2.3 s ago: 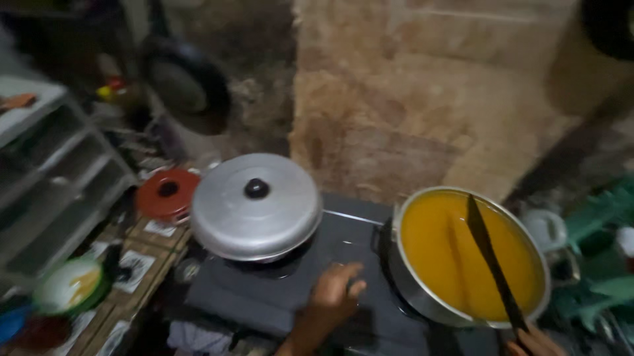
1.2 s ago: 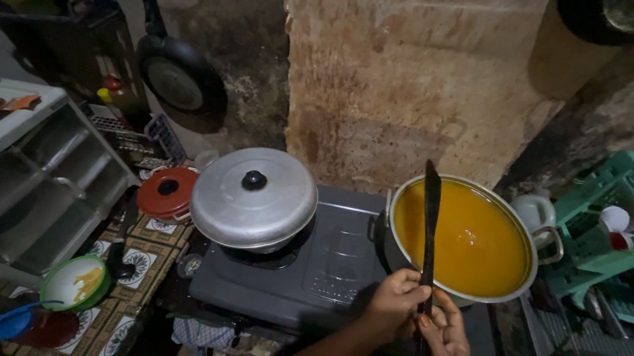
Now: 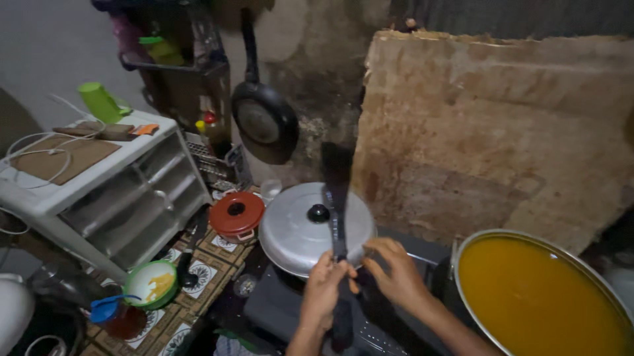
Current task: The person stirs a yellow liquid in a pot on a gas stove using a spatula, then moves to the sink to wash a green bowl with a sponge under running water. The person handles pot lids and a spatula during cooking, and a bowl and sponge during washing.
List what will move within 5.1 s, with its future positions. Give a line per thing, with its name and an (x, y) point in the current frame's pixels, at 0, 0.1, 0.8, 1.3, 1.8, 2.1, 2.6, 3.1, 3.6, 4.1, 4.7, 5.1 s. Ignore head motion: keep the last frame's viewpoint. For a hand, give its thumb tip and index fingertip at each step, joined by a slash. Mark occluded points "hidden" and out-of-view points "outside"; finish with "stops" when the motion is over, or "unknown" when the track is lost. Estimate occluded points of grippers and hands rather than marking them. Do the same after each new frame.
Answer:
black spatula: (339, 242) (317, 239) (288, 231) (364, 215) (482, 272) (504, 304) (511, 311) (516, 310) (534, 312) (557, 325) (557, 249) hidden
large aluminium pot lid with black knob: (315, 225) (315, 225) (316, 219) (414, 200) (557, 275) (555, 300) (549, 307) (547, 300) stops
left hand: (346, 264)/(348, 252) (323, 258)/(325, 249) (295, 246)/(299, 240) (366, 238)/(373, 229) (480, 290)/(490, 289) (501, 323)/(508, 327) (509, 331)/(516, 336) (521, 330)/(527, 331) (489, 328)/(496, 322) (459, 329)/(471, 325) outside outside
right hand: (367, 262)/(368, 245) (339, 240)/(340, 222) (308, 209)/(305, 203) (406, 188)/(404, 176) (556, 255)/(556, 244) (556, 281)/(556, 269) (552, 288)/(552, 275) outside/(532, 339) outside/(540, 339) outside outside outside

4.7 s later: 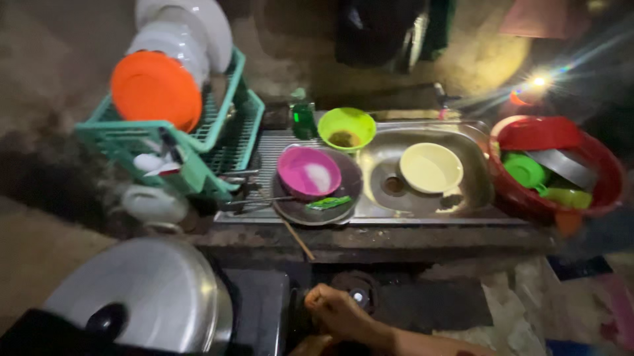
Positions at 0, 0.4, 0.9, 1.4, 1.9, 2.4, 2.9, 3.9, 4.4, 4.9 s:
lime green plastic bowl: (347, 129) (347, 129) (347, 129) (347, 129) (347, 129) (376, 150) (401, 144) (418, 150) (455, 140) (457, 140)
worn dish sponge: (342, 138) (342, 138) (342, 138) (342, 138) (342, 138) (342, 138) (395, 151) (409, 156) (439, 144) (454, 148)
left hand: (334, 341)/(335, 335) (352, 310)/(352, 303) (450, 269)/(442, 257) (438, 241)/(412, 233) (444, 231)/(427, 222) (382, 183)/(385, 185) (396, 198)/(399, 195) (403, 201)/(399, 196) (419, 182)/(406, 174) (428, 188)/(401, 172)
right hand: (312, 306)/(310, 306) (347, 270)/(346, 269) (457, 269)/(451, 268) (503, 248)/(499, 246) (498, 239)/(493, 234) (474, 249)/(468, 243) (433, 239)/(431, 226) (449, 230)/(445, 228) (428, 180)/(425, 165) (430, 183)/(427, 175)

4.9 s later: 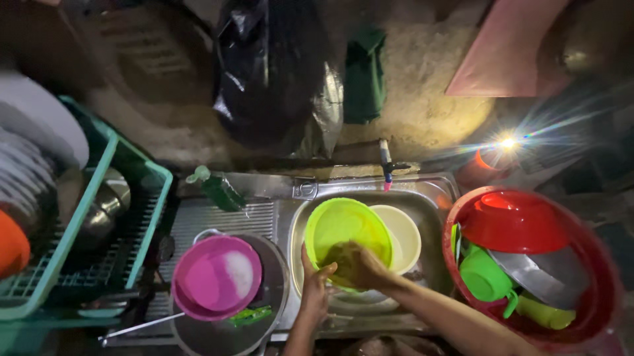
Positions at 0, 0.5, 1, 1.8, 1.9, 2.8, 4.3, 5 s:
lime green plastic bowl: (348, 240) (352, 265) (351, 279) (336, 264) (335, 262) (321, 268) (335, 313) (346, 315)
worn dish sponge: (342, 259) (325, 257) (336, 253) (314, 273) (318, 257) (320, 292) (331, 265) (361, 256)
left hand: (334, 268)/(304, 245) (313, 291)/(322, 286) (306, 306)/(295, 284) (295, 295)/(276, 269) (292, 297)/(273, 274) (269, 293)/(254, 280) (273, 339)/(270, 301) (283, 338)/(279, 292)
right hand: (336, 261)/(332, 251) (308, 263)/(304, 253) (312, 257)/(314, 247) (278, 298)/(278, 281) (279, 277)/(278, 265) (285, 323)/(281, 321) (285, 297)/(281, 291) (306, 277)/(306, 267)

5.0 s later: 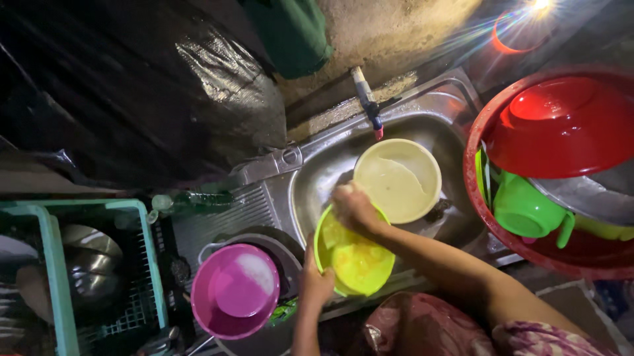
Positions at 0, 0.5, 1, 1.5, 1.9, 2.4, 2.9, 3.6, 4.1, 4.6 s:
lime green plastic bowl: (355, 248) (353, 246) (353, 245) (354, 242) (359, 246) (342, 228) (343, 231) (339, 222) (315, 234) (334, 233)
worn dish sponge: (343, 194) (341, 191) (348, 190) (347, 189) (320, 220) (350, 191) (342, 202) (379, 192) (360, 210) (332, 190)
left hand: (326, 269)/(310, 233) (324, 266)/(307, 229) (326, 268)/(312, 232) (323, 264)/(312, 225) (321, 256)/(315, 226) (319, 255)/(301, 228) (319, 252)/(303, 236) (286, 243)/(303, 231) (288, 235)/(294, 230) (309, 231)/(319, 232)
right hand: (330, 213)/(327, 204) (335, 200)/(338, 195) (336, 198)/(336, 194) (342, 194)/(338, 190) (318, 231)/(313, 227) (360, 217)/(344, 202) (341, 224)/(331, 215) (364, 195)/(357, 179) (353, 221)/(347, 209) (315, 196)/(314, 197)

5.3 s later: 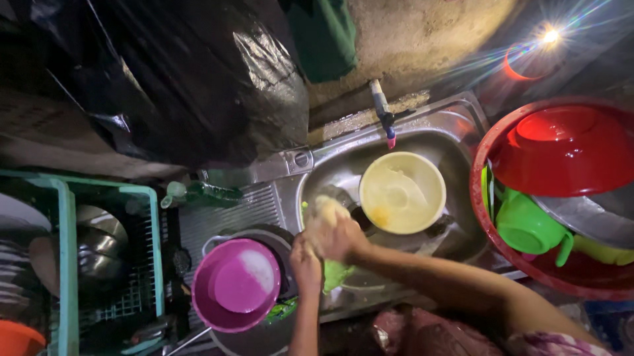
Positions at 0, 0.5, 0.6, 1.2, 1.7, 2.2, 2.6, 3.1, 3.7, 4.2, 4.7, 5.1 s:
lime green plastic bowl: (331, 252) (331, 234) (330, 223) (336, 247) (337, 243) (334, 246) (338, 240) (340, 241) (345, 260) (350, 263) (359, 259) (361, 249)
worn dish sponge: (326, 214) (318, 241) (326, 240) (353, 196) (326, 246) (357, 213) (360, 201) (339, 193) (336, 203) (344, 206) (359, 201) (350, 200)
left hand: (306, 238)/(310, 231) (292, 239)/(307, 232) (289, 239)/(302, 231) (290, 234)/(302, 230) (297, 240)/(307, 235) (296, 234)/(305, 228) (302, 231)/(309, 226) (322, 241)/(328, 241) (328, 251)/(334, 251) (333, 259)/(338, 258) (334, 258)/(338, 258) (341, 231)/(343, 237)
right hand: (312, 235)/(316, 214) (318, 272)/(306, 250) (330, 268)/(315, 253) (366, 221)/(348, 200) (339, 269)/(321, 259) (362, 233)/(348, 224) (358, 208)/(350, 201) (332, 202)/(324, 194) (328, 225)/(319, 211) (330, 224)/(332, 221) (350, 209)/(351, 201) (337, 211)/(342, 195)

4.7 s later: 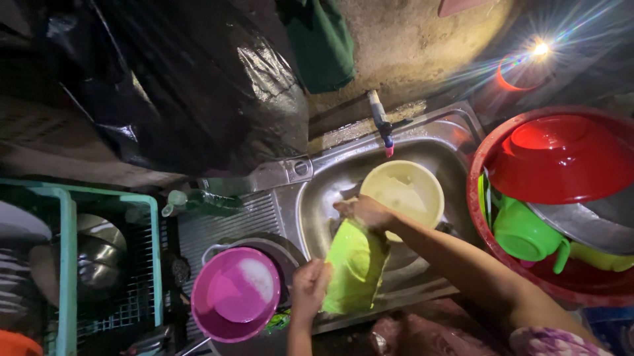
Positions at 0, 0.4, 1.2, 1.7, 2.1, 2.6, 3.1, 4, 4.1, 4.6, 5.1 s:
lime green plastic bowl: (353, 265) (354, 255) (352, 247) (357, 241) (356, 244) (359, 247) (351, 247) (327, 226) (330, 228) (350, 240) (323, 220)
worn dish sponge: (349, 208) (339, 207) (353, 193) (361, 187) (350, 193) (340, 201) (340, 196) (350, 184) (343, 188) (348, 180) (374, 209)
left hand: (328, 266)/(331, 266) (333, 239)/(335, 245) (325, 250)/(326, 254) (323, 242)/(329, 244) (329, 239)/(333, 245) (340, 236)/(343, 241) (325, 242)/(332, 244) (286, 221)/(299, 210) (293, 223)/(301, 216) (310, 231)/(315, 227) (285, 222)/(291, 212)
right hand: (341, 216)/(341, 209) (328, 219)/(331, 203) (345, 196)/(348, 194) (349, 189)/(347, 191) (349, 205)/(346, 190) (330, 213)/(331, 202) (337, 205)/(332, 200) (352, 215)/(344, 206) (341, 220)/(331, 210) (348, 196)/(335, 177) (375, 204)/(372, 199)

